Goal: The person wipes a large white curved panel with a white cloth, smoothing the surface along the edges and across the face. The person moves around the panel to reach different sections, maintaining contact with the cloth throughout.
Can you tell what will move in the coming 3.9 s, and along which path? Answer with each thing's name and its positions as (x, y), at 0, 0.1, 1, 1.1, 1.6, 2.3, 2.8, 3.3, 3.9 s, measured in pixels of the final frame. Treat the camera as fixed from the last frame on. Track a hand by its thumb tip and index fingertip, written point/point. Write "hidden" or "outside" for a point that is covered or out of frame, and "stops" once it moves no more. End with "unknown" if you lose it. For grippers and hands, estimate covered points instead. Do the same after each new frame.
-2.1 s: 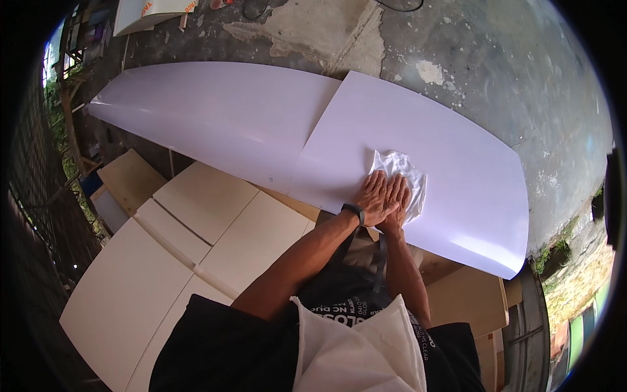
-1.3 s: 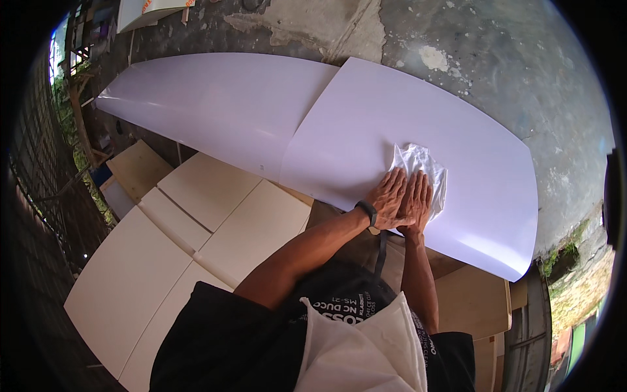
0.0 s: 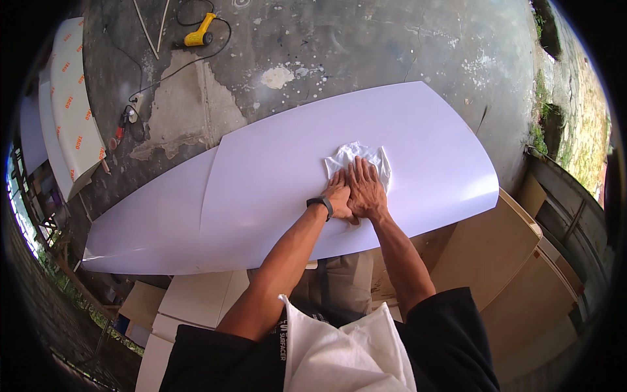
white cloth: (359, 171) (358, 168) (416, 175) (429, 173) (470, 161) (488, 155) (430, 169) (362, 181) (307, 191)
left hand: (353, 224)/(348, 176) (356, 218)/(347, 172) (401, 228)/(401, 183) (411, 224)/(413, 180) unknown
right hand: (347, 192)/(354, 163) (347, 189)/(353, 161) (402, 198)/(416, 174) (415, 194)/(429, 171) (460, 183)/(470, 162) (473, 174)/(484, 151) (405, 197)/(422, 168) (332, 215)/(352, 183) (284, 221)/(296, 194)

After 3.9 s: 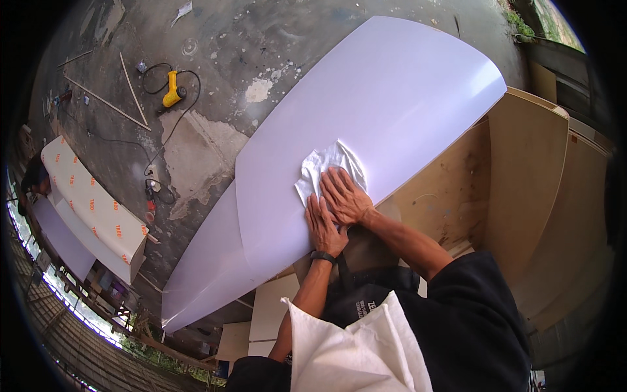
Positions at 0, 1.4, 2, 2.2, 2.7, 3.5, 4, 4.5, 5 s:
white cloth: (331, 175) (281, 213) (327, 166) (349, 145) (394, 111) (435, 78) (455, 64) (472, 57) (473, 53)
left hand: (344, 223)/(321, 196) (293, 250)/(269, 231) (332, 212)/(318, 177) (354, 194)/(341, 156) (399, 164)/(389, 117) (439, 131)/(435, 83) (456, 115)/(456, 67) (468, 103)/(470, 56) (479, 92)/(479, 46)
right hand: (324, 209)/(323, 182) (277, 240)/(275, 216) (319, 197)/(317, 169) (341, 178)/(339, 148) (389, 141)/(386, 113) (432, 105)/(427, 80) (450, 87)/(447, 63) (460, 74)/(460, 53) (471, 66)/(466, 45)

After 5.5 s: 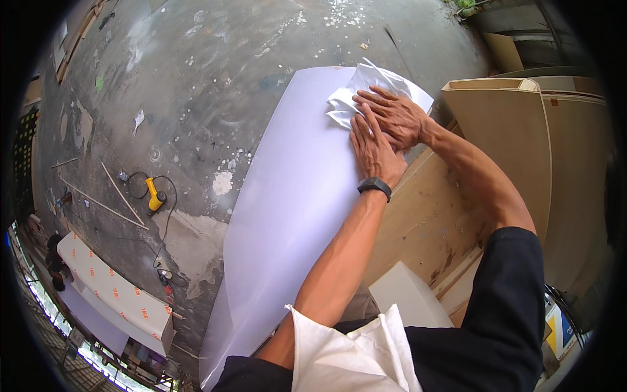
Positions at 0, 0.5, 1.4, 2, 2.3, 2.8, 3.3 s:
white cloth: (368, 97) (325, 176) (282, 263) (273, 282) (272, 283) (285, 255) (290, 247)
left hand: (397, 149)/(362, 105) (350, 227)/(316, 194) (308, 293)/(277, 278) (298, 305)/(268, 294) (297, 304)/(268, 294) (317, 282)/(281, 264) (324, 278)/(283, 253)
right hand: (374, 134)/(357, 105) (331, 221)/(317, 182) (293, 287)/(280, 265) (282, 299)/(270, 281) (283, 299)/(270, 281) (296, 273)/(279, 255) (299, 265)/(284, 245)

